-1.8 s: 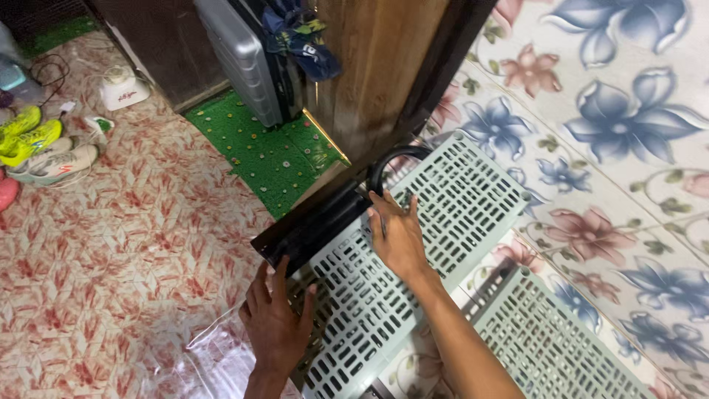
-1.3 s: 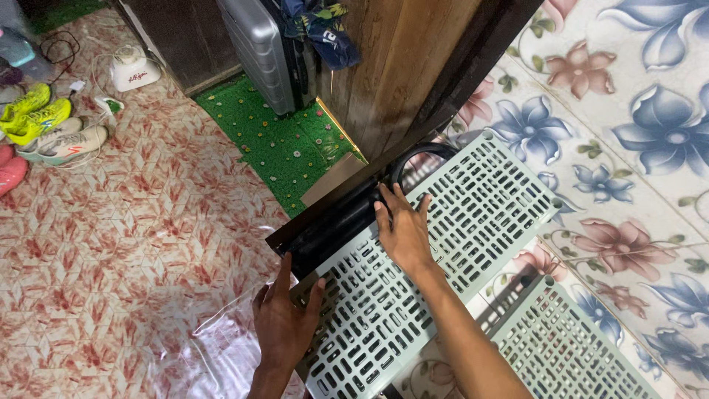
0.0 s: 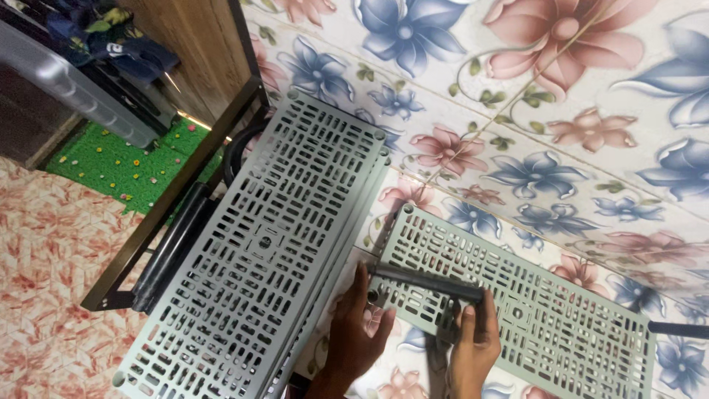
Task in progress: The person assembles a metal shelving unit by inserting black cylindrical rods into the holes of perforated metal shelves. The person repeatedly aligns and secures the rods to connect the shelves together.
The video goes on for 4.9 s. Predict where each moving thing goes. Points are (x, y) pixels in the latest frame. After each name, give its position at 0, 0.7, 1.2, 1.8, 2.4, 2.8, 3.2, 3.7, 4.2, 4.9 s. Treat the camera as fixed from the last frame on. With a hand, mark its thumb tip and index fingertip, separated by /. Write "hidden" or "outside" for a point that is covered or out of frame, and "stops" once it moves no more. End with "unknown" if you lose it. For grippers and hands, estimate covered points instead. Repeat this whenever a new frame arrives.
black cylindrical rod: (427, 282) (466, 233) (432, 189) stops
left hand: (393, 311)/(358, 262) (411, 238)/(403, 207) (414, 219)/(404, 206) (414, 217)/(403, 211) (415, 217)/(404, 208) (415, 217)/(403, 210) (414, 218)/(401, 207) (414, 217)/(401, 206) (414, 218)/(401, 203) (415, 216)/(399, 197)
right hand: (470, 310)/(487, 293) (509, 275)/(530, 254) (450, 182)/(461, 153) (441, 179)/(448, 154) (439, 185)/(444, 157) (434, 178)/(446, 159) (427, 174)/(448, 167) (430, 177)/(446, 161) (439, 186)/(446, 161) (434, 180)/(457, 179)

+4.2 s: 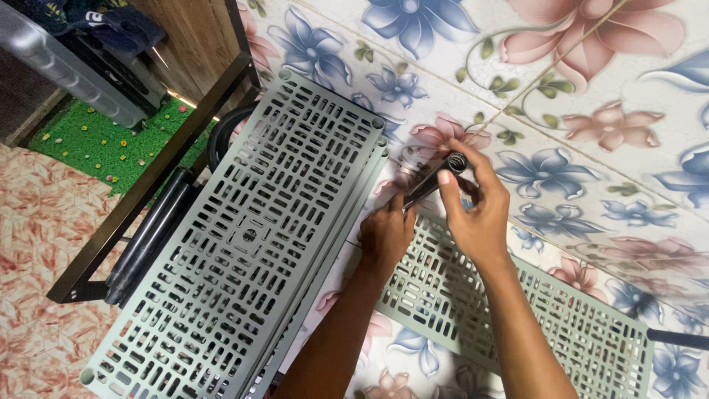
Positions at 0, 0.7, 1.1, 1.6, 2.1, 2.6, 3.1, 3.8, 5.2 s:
black cylindrical rod: (430, 184) (430, 185) (428, 183) (429, 184) (420, 173) stops
black cylindrical rod: hidden hidden hidden hidden hidden hidden (155, 238) (218, 226) (436, 324)
left hand: (415, 210)/(402, 195) (417, 209)/(401, 188) (416, 210)/(402, 192) (404, 213)/(389, 191) (378, 291)/(372, 257) (319, 311)/(321, 288) (126, 288)/(104, 270) (161, 290)/(126, 267) (372, 316)/(362, 294)
right hand: (445, 179)/(455, 152) (440, 172)/(465, 171) (438, 166)/(457, 160) (405, 222)/(411, 199) (388, 257)/(406, 229) (319, 265)/(331, 233) (187, 189)/(182, 148) (306, 204)/(307, 186) (506, 355)/(514, 344)

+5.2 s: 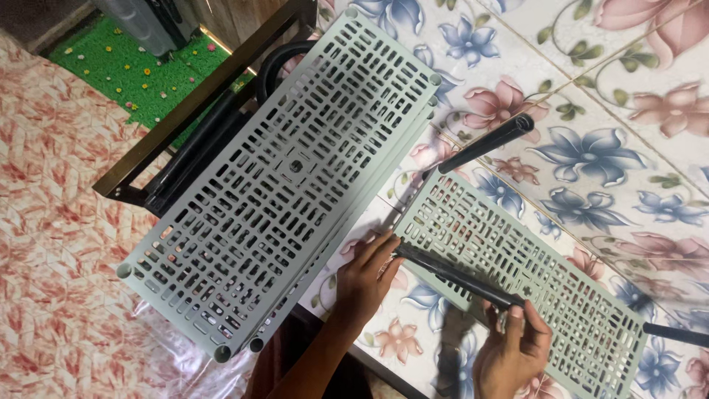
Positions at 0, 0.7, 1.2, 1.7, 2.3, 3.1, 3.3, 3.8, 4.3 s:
black cylindrical rod: (459, 276) (423, 251) (430, 223) (441, 211) (435, 211) (435, 209) (437, 211) (438, 211) (437, 203)
left hand: (401, 261)/(396, 239) (422, 265)/(413, 225) (426, 241)/(415, 210) (429, 228)/(421, 197) (428, 228)/(423, 196) (430, 228)/(419, 198) (428, 232)/(421, 197) (426, 235)/(421, 196) (431, 229)/(424, 194)
right hand: (518, 313)/(525, 305) (437, 267)/(453, 232) (442, 234)/(450, 204) (451, 214)/(474, 197) (442, 199)/(475, 200) (451, 218)/(463, 186) (439, 206)/(467, 198) (438, 202)/(473, 206) (446, 204)/(471, 192)

